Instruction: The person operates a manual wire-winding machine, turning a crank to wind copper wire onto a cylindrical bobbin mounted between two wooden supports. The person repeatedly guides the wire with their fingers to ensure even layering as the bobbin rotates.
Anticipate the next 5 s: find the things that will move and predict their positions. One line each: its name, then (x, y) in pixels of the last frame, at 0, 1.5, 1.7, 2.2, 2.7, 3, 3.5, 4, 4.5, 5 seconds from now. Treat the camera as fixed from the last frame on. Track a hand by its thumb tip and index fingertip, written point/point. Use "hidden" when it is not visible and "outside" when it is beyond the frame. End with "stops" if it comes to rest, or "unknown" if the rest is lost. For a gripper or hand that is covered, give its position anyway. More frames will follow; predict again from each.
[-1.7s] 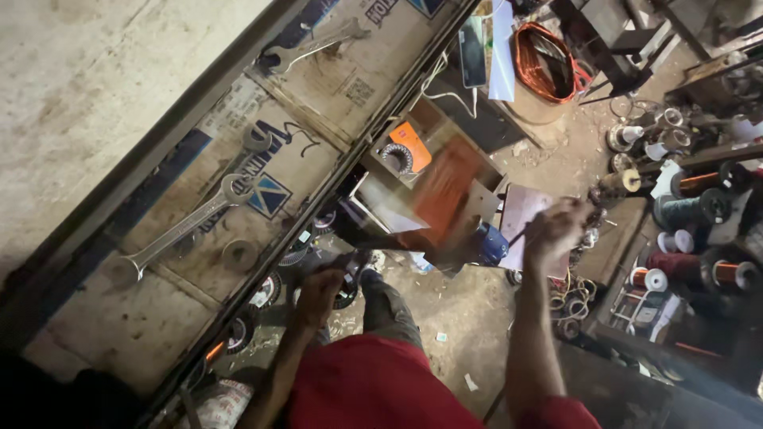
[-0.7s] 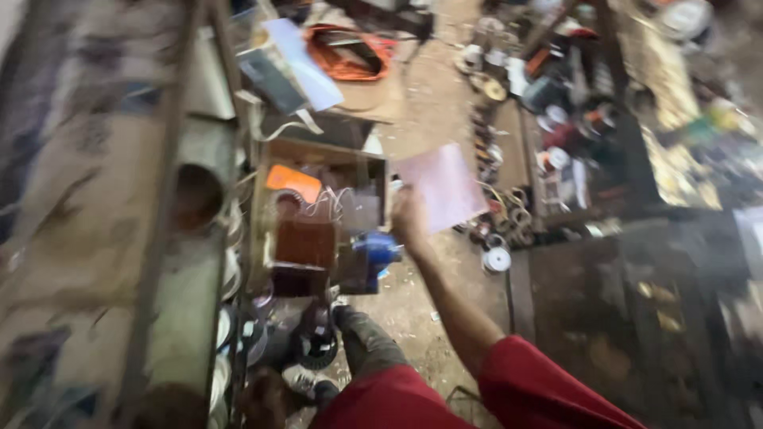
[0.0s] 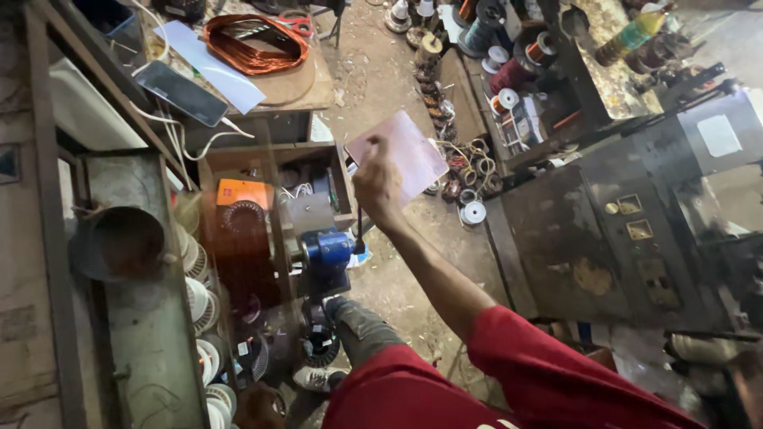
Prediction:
wooden winding former with copper coil: (248, 256) (247, 264) (252, 237) (279, 227) (273, 226) (273, 238) (260, 266) (262, 238) stops
black crank handle: (360, 226) (362, 258) (366, 240) (367, 234) (368, 230) stops
left hand: (261, 369)/(267, 372) (262, 376)/(274, 389) (264, 368)/(271, 381) (256, 368)/(272, 377) (245, 333)/(257, 358) (258, 321)/(270, 342) (259, 341)/(249, 335) (154, 259)/(153, 255) (138, 230)/(128, 231) (142, 235)/(129, 237)
right hand: (364, 153)/(371, 145) (378, 253)/(379, 241) (381, 204)/(382, 196) (341, 181)/(350, 165) (346, 233)/(348, 208) (349, 186)/(344, 185) (262, 189)/(252, 164) (289, 144)/(288, 126) (173, 185)/(166, 179) (160, 204)/(148, 196)

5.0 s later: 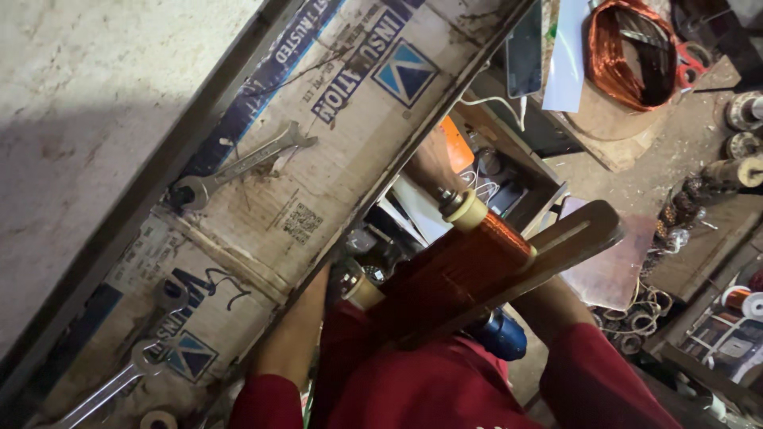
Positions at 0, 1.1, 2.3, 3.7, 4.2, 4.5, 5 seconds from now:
wooden winding former with copper coil: (453, 274) (453, 274) (458, 283) (456, 286) (444, 282) (437, 279) (438, 285)
left hand: (357, 151)/(346, 140) (453, 263)/(454, 241) (455, 287)/(458, 254) (443, 279)/(452, 275) (441, 276)/(446, 267) (432, 261)/(437, 257) (432, 279)/(436, 271)
right hand: (394, 143)/(392, 127) (604, 294)/(604, 294) (522, 354)/(529, 355) (475, 295)/(482, 294) (443, 306)/(468, 288) (449, 290)/(454, 287) (440, 302)/(457, 285)

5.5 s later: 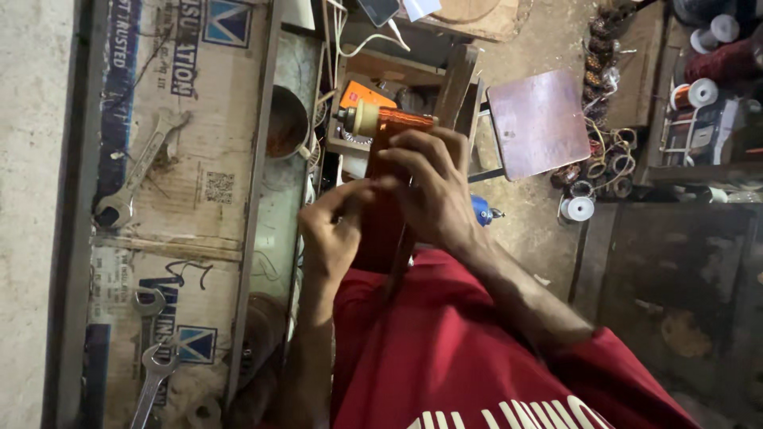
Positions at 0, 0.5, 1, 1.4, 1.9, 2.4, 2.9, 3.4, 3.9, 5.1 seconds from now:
wooden winding former with copper coil: (389, 191) (391, 186) (396, 188) (391, 194) (394, 192) (406, 194) (402, 182) (406, 188) (426, 191) (392, 204)
black crank handle: (496, 213) (496, 213) (496, 213) (496, 213) (496, 213) (496, 213) (496, 213) (496, 213) (496, 213) (463, 255)
left hand: (367, 190)/(370, 178) (384, 194)/(381, 177) (355, 247)/(336, 220) (358, 267)/(358, 254) (363, 265)/(367, 262) (417, 280)/(401, 265) (423, 286)/(398, 268) (415, 274)/(393, 261) (422, 167)/(405, 159) (354, 318)/(346, 293)
right hand: (381, 186)/(382, 159) (404, 177)/(404, 166) (379, 102)/(366, 83) (382, 111)/(383, 109) (398, 104)/(389, 99) (456, 145)/(461, 117) (460, 132)/(462, 105) (468, 137)/(469, 110) (473, 169)/(470, 141) (457, 248)/(461, 219)

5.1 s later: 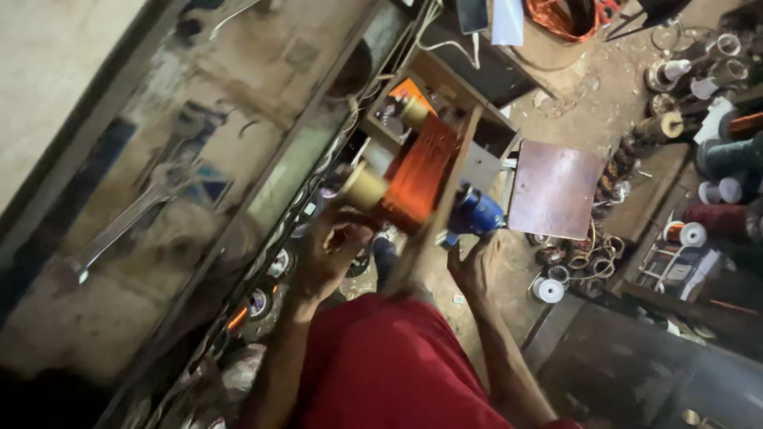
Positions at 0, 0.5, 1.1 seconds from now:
wooden winding former with copper coil: (422, 176) (443, 157) (430, 152)
black crank handle: (467, 244) (469, 248) (492, 244)
left hand: (361, 233)/(362, 212) (301, 272)/(308, 273) (313, 256)/(319, 262)
right hand: (458, 243)/(477, 216) (445, 250)/(485, 233) (549, 205)/(525, 225)

